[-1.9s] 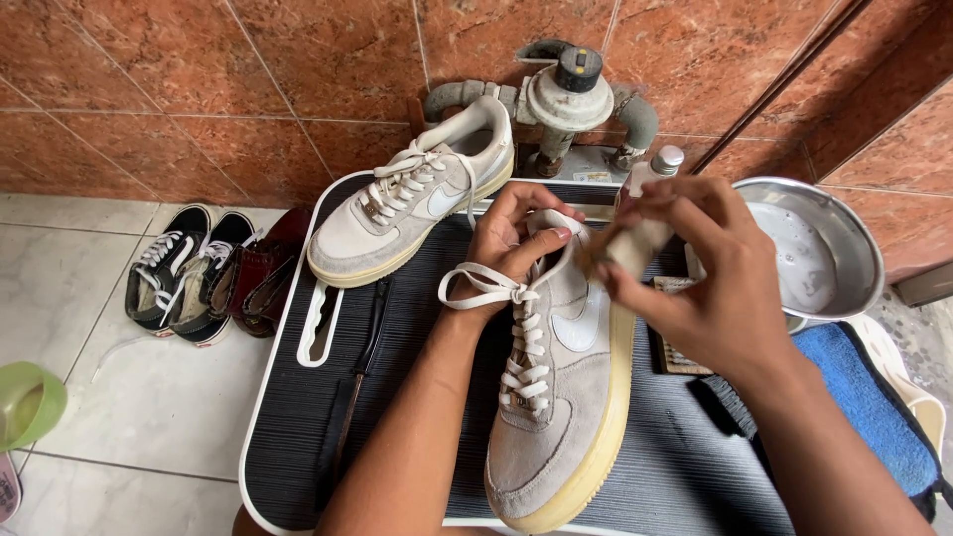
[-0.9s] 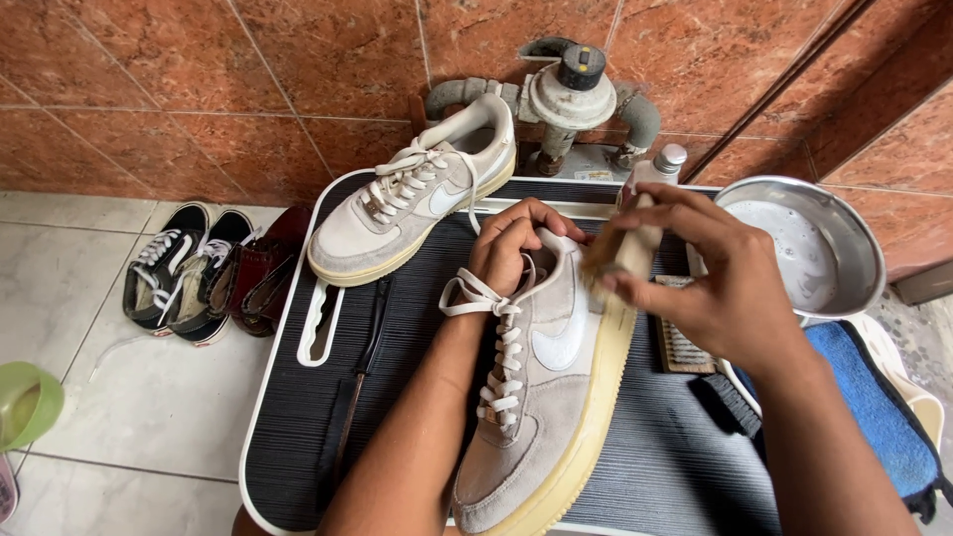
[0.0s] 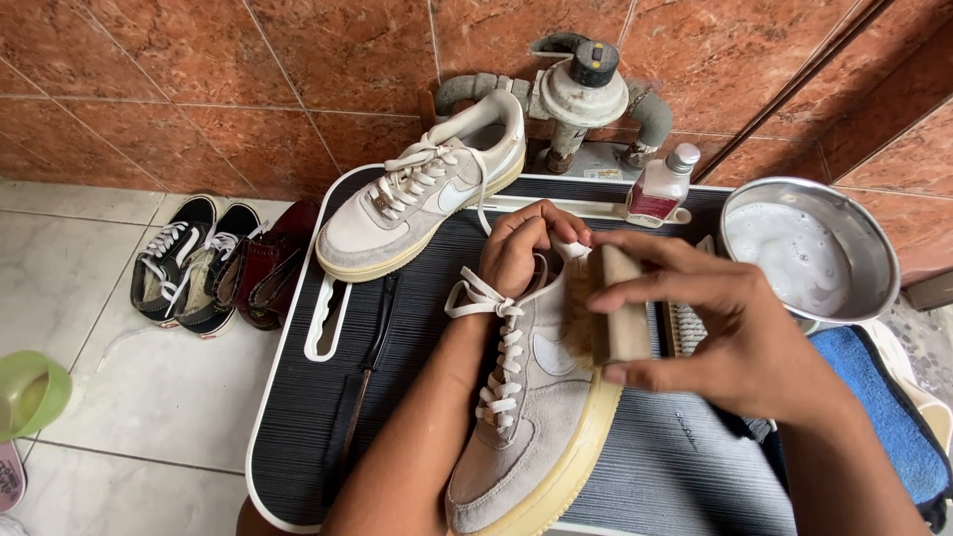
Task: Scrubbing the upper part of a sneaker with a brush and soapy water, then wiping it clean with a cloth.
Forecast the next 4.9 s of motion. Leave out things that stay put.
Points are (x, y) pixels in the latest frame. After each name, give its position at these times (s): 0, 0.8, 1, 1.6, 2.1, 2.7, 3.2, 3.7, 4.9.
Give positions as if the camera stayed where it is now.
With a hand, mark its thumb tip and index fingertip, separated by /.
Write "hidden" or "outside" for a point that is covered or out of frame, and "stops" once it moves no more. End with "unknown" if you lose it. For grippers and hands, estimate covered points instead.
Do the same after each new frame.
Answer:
wooden scrub brush with tan bristles: (610, 307) (587, 340) (621, 280) (589, 430) (604, 303) (537, 381) (568, 283) (601, 234) (652, 260)
left hand: (543, 235)/(568, 243) (543, 229)/(555, 241) (530, 237)/(548, 233) (523, 233)/(540, 233) (520, 237)/(542, 231) (522, 233)/(539, 231) (527, 222)/(548, 231) (540, 222)/(557, 198) (536, 194)/(541, 192)
right hand: (620, 393)/(595, 310) (574, 427)/(556, 348) (585, 349)/(594, 284) (584, 521)/(561, 460) (586, 379)/(593, 317) (512, 470)/(500, 397) (544, 351)/(547, 281) (557, 265)/(595, 219) (620, 311)/(649, 257)

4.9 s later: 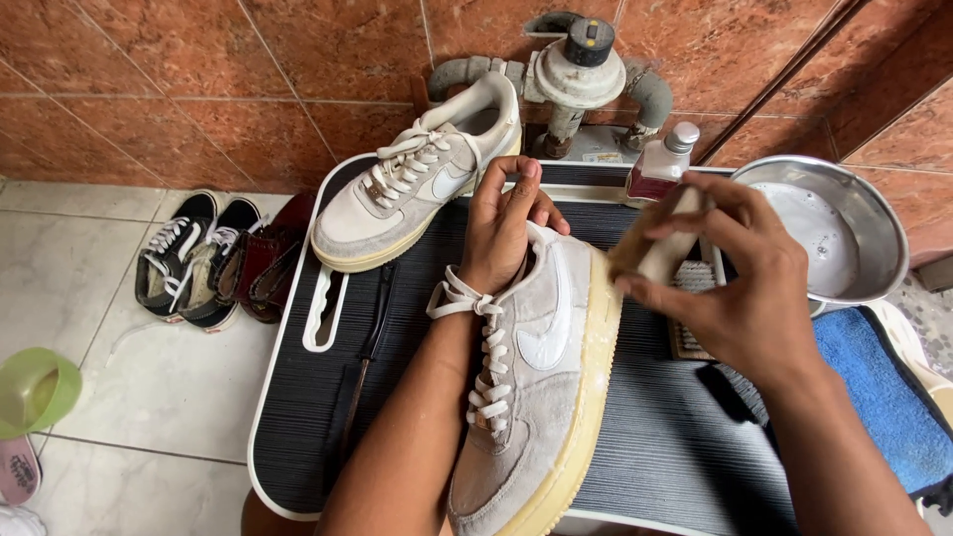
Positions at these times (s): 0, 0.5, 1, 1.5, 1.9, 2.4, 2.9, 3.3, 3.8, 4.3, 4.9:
grey and white Nike sneaker: (539, 380) (539, 381) (544, 375) (550, 379) (548, 387) (544, 391) (550, 380) (553, 395) (522, 391) (556, 395) (562, 380)
wooden scrub brush with tan bristles: (655, 241) (641, 265) (627, 311) (633, 299) (613, 309) (583, 306) (612, 284) (577, 297) (552, 346) (576, 304) (648, 296)
left hand: (534, 175)/(540, 173) (513, 168)/(537, 176) (482, 158)/(515, 167) (523, 167)/(576, 187) (516, 164)/(589, 196) (494, 155)/(578, 186) (485, 158)/(568, 178) (496, 157)/(571, 176) (492, 160)/(569, 176) (498, 161)/(571, 176) (494, 156)/(576, 179)
right hand: (623, 294)/(652, 238) (607, 308)/(632, 244) (584, 369)/(613, 302) (599, 361)/(626, 294) (581, 387)/(597, 322) (538, 387)/(555, 318) (577, 326)/(607, 271) (524, 348)/(561, 284) (511, 423)/(529, 355) (535, 374)/(557, 303) (605, 360)/(583, 286)

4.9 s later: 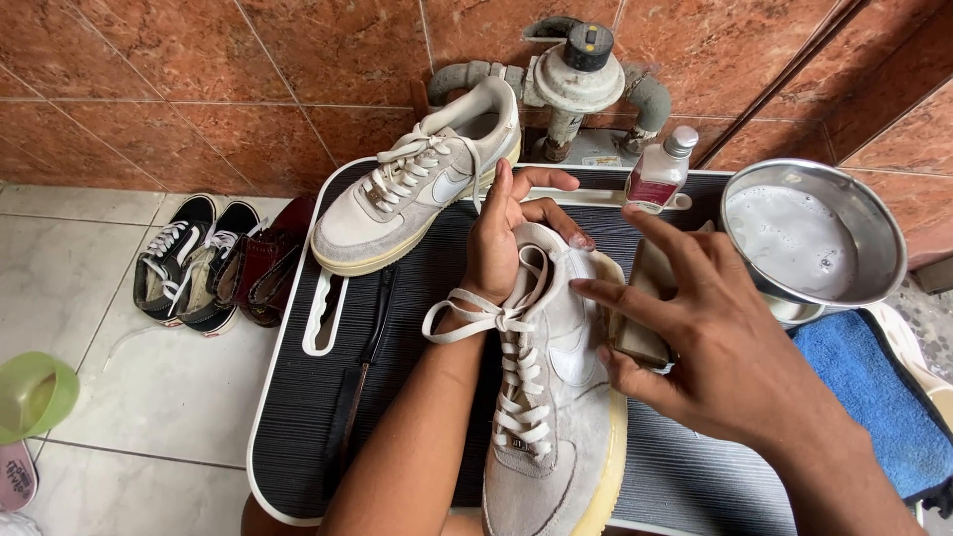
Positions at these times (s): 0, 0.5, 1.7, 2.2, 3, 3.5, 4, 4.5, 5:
grey and white Nike sneaker: (558, 384) (557, 385) (543, 437) (544, 442) (562, 384) (556, 384) (562, 383) (543, 351) (548, 357)
wooden scrub brush with tan bristles: (643, 301) (646, 328) (574, 356) (563, 357) (607, 246) (603, 288) (624, 266) (618, 259) (627, 269)
left hand: (491, 162)/(573, 185) (491, 164)/(571, 186) (493, 165)/(571, 185) (491, 167)/(566, 183) (491, 164)/(568, 179) (493, 165)/(565, 180) (536, 256)/(580, 219) (518, 206)/(546, 178) (529, 220)/(553, 187)
right hand: (600, 365)/(579, 290) (611, 390)/(570, 322) (523, 386)/(547, 365) (513, 386)/(535, 359) (566, 242)/(584, 230) (562, 316)/(563, 283) (581, 298)/(641, 233) (588, 277)/(653, 253) (589, 285)/(655, 262)

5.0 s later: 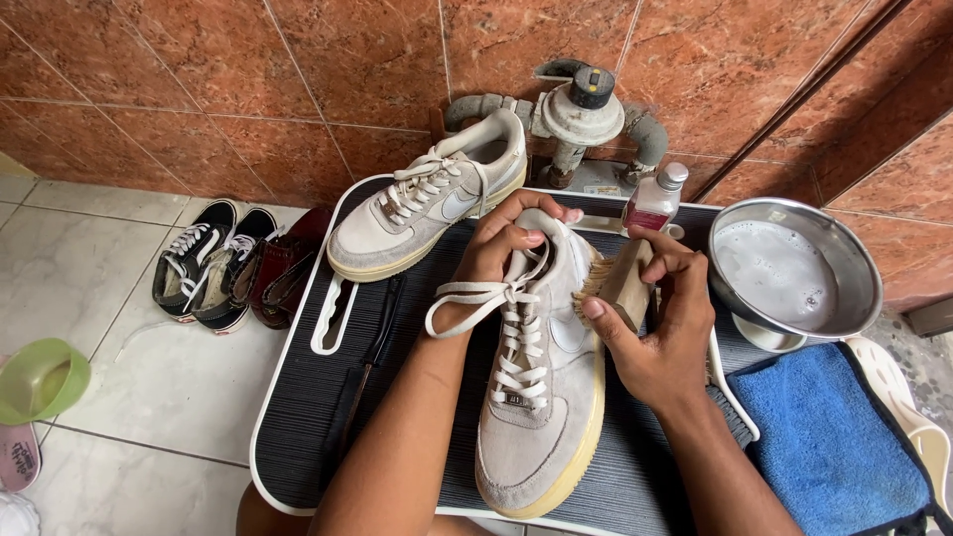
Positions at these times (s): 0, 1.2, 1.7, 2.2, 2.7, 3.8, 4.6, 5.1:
grey and white Nike sneaker: (545, 366) (538, 380) (532, 347) (521, 367) (527, 365) (529, 365) stops
wooden scrub brush with tan bristles: (621, 286) (562, 327) (516, 429) (575, 357) (621, 403) (646, 413) (623, 410) (623, 410)
blue microfiber cloth: (826, 438) (826, 438) (826, 438) (826, 438) (826, 438) (826, 438) (826, 405) (839, 424)
left hand: (534, 237)/(557, 209) (542, 226)/(560, 231) (526, 221)/(543, 227) (523, 213)/(536, 223) (510, 212)/(528, 219) (507, 210)/(529, 219) (512, 220)/(536, 218) (526, 238)/(537, 209)
right hand: (586, 298)/(647, 281) (549, 402)/(553, 272) (505, 530)/(484, 427) (539, 428)/(554, 333) (597, 496)/(647, 416) (617, 483)/(666, 460) (824, 463)/(825, 418) (862, 406)/(867, 390)

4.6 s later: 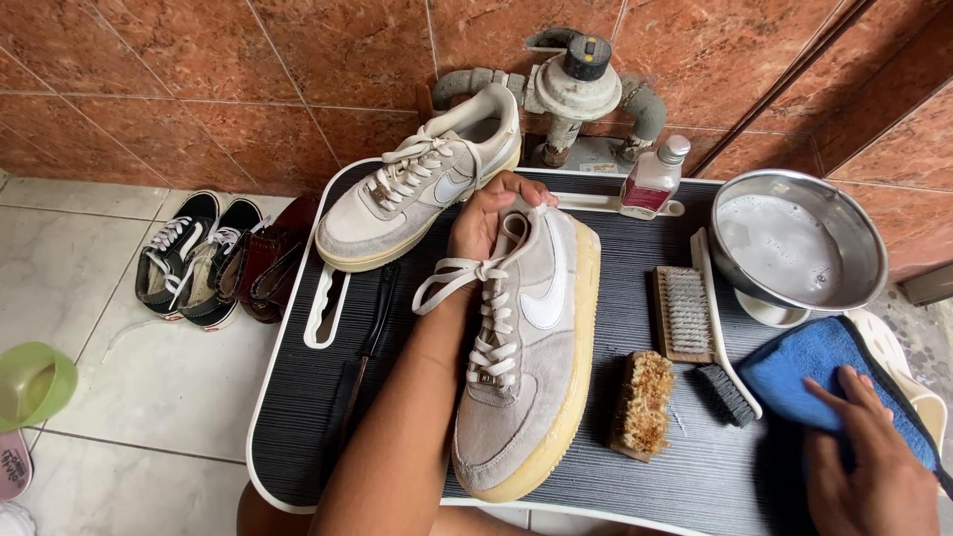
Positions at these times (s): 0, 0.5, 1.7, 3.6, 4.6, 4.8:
blue microfiber cloth: (826, 384) (843, 406) (534, 277) hidden (694, 373) (741, 205)
left hand: (503, 204)/(529, 201) (518, 223)/(529, 192) (509, 222)/(512, 200) (505, 210)/(508, 198) (515, 223)/(523, 200) (520, 220)/(528, 202)
right hand: (823, 440)/(824, 395) (866, 386)/(870, 368) (551, 333)/(510, 285) unknown

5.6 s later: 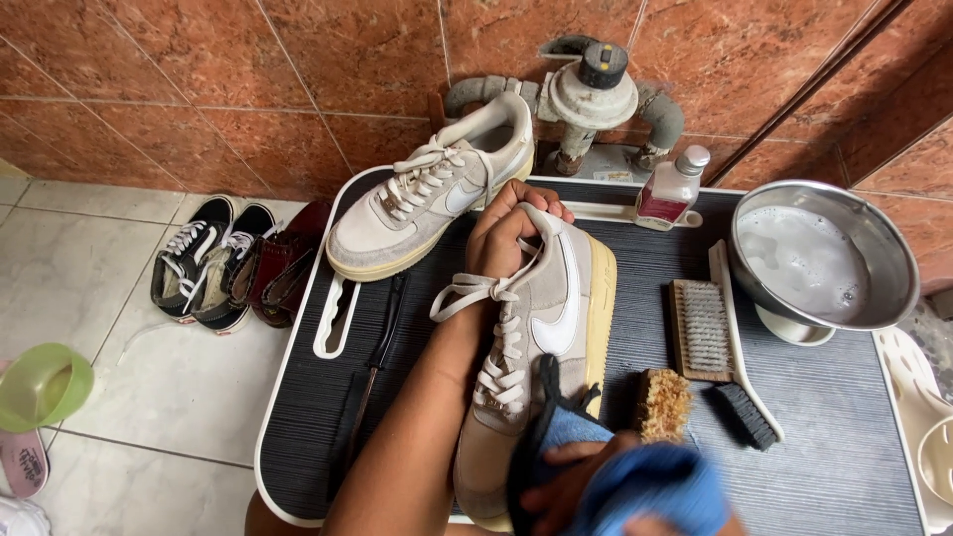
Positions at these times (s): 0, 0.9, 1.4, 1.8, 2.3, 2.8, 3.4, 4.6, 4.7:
grey and white Nike sneaker: (536, 350) (526, 373) (542, 348) (546, 365) (544, 365) (534, 363) stops
blue microfiber cloth: (618, 476) (574, 320) (521, 475) (701, 358) (594, 247) (632, 371) (641, 345) (639, 321) (638, 328)
right hand: (594, 491)/(570, 498) (574, 372)/(581, 282) outside/(506, 494) (701, 355)/(743, 296) (614, 267)/(594, 215) (630, 355)/(588, 324) (633, 339)/(589, 263) (631, 302)/(590, 225) (619, 316)/(576, 233)

